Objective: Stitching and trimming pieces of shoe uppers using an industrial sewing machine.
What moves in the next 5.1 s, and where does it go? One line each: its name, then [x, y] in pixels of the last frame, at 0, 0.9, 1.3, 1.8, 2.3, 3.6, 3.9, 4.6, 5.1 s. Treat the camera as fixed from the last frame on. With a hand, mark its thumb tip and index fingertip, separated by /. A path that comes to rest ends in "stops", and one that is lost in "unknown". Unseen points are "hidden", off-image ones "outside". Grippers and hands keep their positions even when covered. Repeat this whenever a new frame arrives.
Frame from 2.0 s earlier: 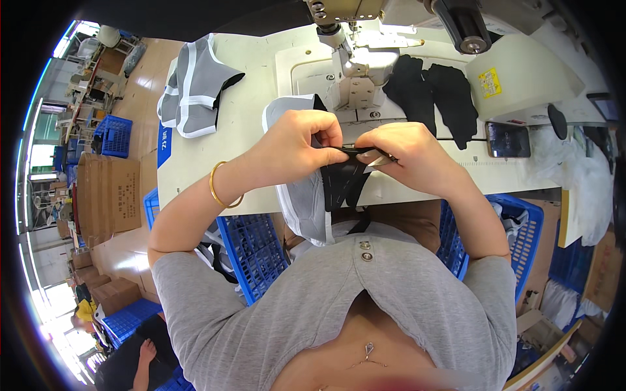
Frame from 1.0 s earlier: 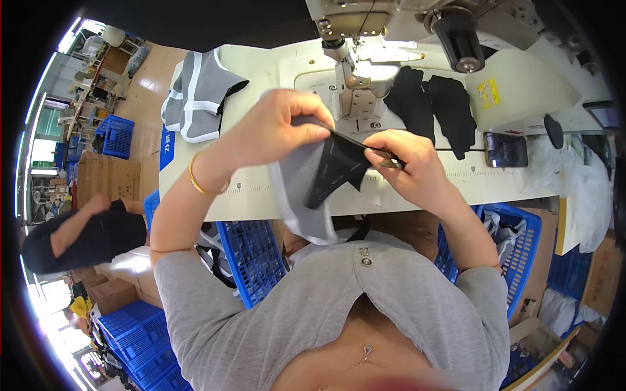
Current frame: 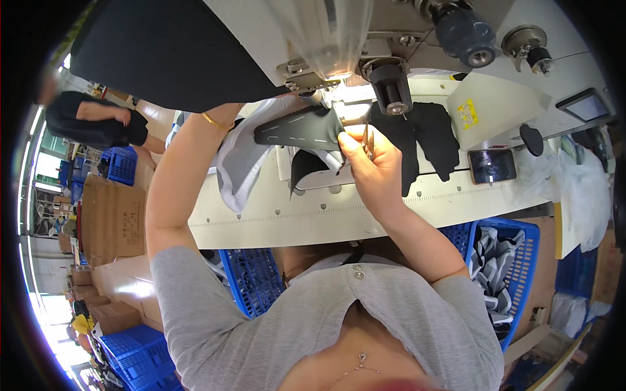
grey shoe upper with white stripes and black lining: [279, 132] [268, 118] [267, 108] [263, 106] [263, 106] [279, 118] [300, 120] [237, 112] [294, 226]
metal thread snips: [368, 140] [364, 141] [355, 137] [352, 142] [350, 143] [340, 143] [357, 153] [363, 193] [336, 205]
left hand: [315, 93]/[311, 87] [329, 160]/[331, 135] [322, 142]/[324, 127] [323, 146]/[331, 121] [326, 142]/[328, 122] [308, 135]/[321, 113] [312, 143]/[302, 108] [212, 111]/[209, 110] [297, 170]/[302, 184]
right hand: [341, 137]/[337, 142] [340, 140]/[334, 143] [332, 134]/[324, 133] [332, 138]/[322, 136] [328, 140]/[318, 136] [320, 144]/[310, 123] [337, 149]/[324, 136] [337, 173]/[332, 157] [315, 215]/[321, 206]

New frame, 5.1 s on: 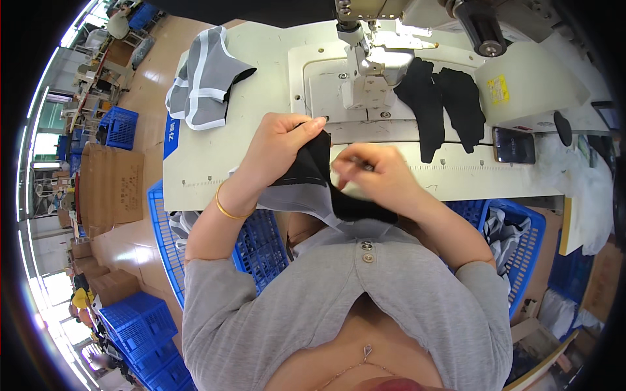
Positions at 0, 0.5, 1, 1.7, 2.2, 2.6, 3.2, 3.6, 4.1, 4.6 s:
grey shoe upper with white stripes and black lining: [311, 186] [334, 188] [340, 189] [343, 187] [344, 192] [346, 193] [347, 190] [350, 178] stops
metal thread snips: [360, 164] [366, 141] [392, 140] [379, 156] [370, 173] [370, 176] [376, 167] [425, 161] [362, 154] [368, 152]
left hand: [319, 122]/[322, 139] [347, 121]/[345, 138] [353, 120]/[351, 139] [347, 147]/[349, 144] [355, 154]/[360, 148] [358, 158]/[364, 154] [359, 150]/[357, 149] [336, 136]/[338, 131] [329, 134]/[327, 129] [332, 136]/[331, 132]
right hand: [337, 174]/[343, 165] [362, 150]/[368, 130] [371, 141]/[376, 138] [375, 162]/[380, 147] [374, 182]/[378, 163] [375, 186]/[378, 169] [364, 182]/[372, 160] [393, 154]/[403, 143] [360, 165]/[374, 149] [363, 162]/[378, 148]

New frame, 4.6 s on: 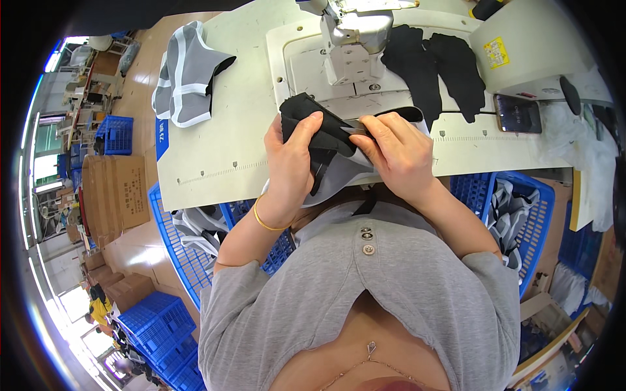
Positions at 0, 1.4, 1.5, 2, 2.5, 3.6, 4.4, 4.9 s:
grey shoe upper with white stripes and black lining: [335, 156] [344, 156] [353, 161] [352, 159] [356, 166] [360, 169] [355, 150] [346, 157]
metal thread snips: [357, 128] [386, 75] [381, 77] [369, 105] [361, 102] [370, 108] [398, 124] [355, 133]
left hand: [316, 114]/[314, 110] [335, 128]/[337, 103] [340, 133]/[351, 98] [341, 133]/[345, 81] [348, 136]/[357, 86] [357, 122]/[360, 118] [336, 110]/[335, 110] [326, 108]/[326, 104]
right hand: [353, 139]/[367, 122] [371, 84]/[378, 91] [369, 86]/[378, 92] [364, 114]/[378, 94] [358, 113]/[372, 95] [359, 112]/[369, 99] [379, 121]/[377, 117] [351, 147]/[363, 131]

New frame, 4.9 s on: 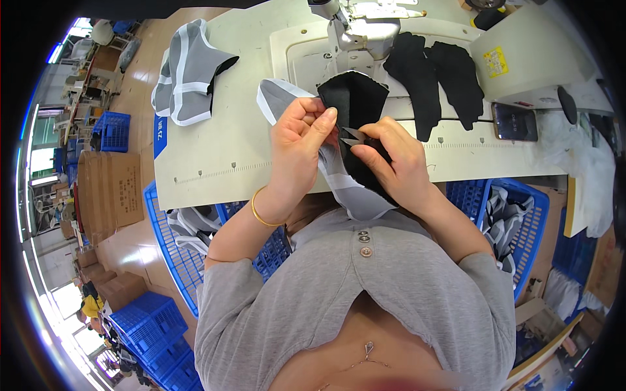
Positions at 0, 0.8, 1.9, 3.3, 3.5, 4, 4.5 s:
grey shoe upper with white stripes and black lining: [347, 161] [350, 158] [221, 253] hidden hidden hidden hidden
grey shoe upper with white stripes and black lining: [194, 76] [194, 76] [194, 76] [319, 145] [308, 170] [337, 167] [324, 160]
metal thread snips: [356, 138] [373, 131] [345, 143] [350, 142] [362, 162] [385, 142] [386, 144]
left hand: [329, 112]/[329, 108] [325, 119]/[323, 116] [235, 235]/[229, 231] [333, 173]/[322, 111] [278, 153]/[293, 144] [341, 127]/[335, 77] [314, 94]/[313, 110]
right hand: [352, 152]/[364, 136] [372, 140]/[376, 133] [346, 155]/[344, 150] [337, 145]/[329, 125] [363, 156]/[349, 146] [362, 147]/[358, 147] [373, 162]/[366, 159]

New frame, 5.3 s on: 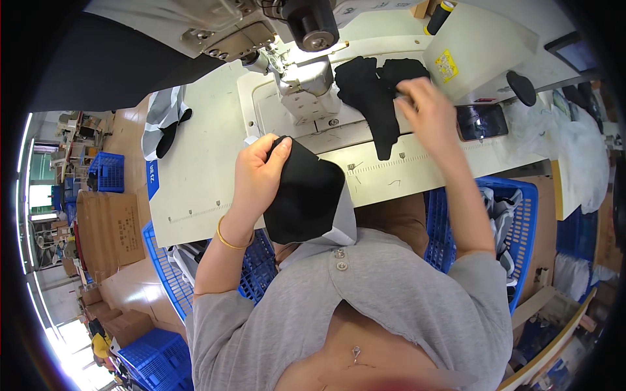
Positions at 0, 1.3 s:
grey shoe upper with white stripes and black lining: [308, 195] [321, 200]
metal thread snips: [409, 100] [428, 74]
black fabric lining piece: [409, 76] [402, 103]
left hand: [290, 142]/[283, 158] [291, 149]/[297, 156]
right hand: [395, 110]/[396, 95] [404, 93]/[406, 91]

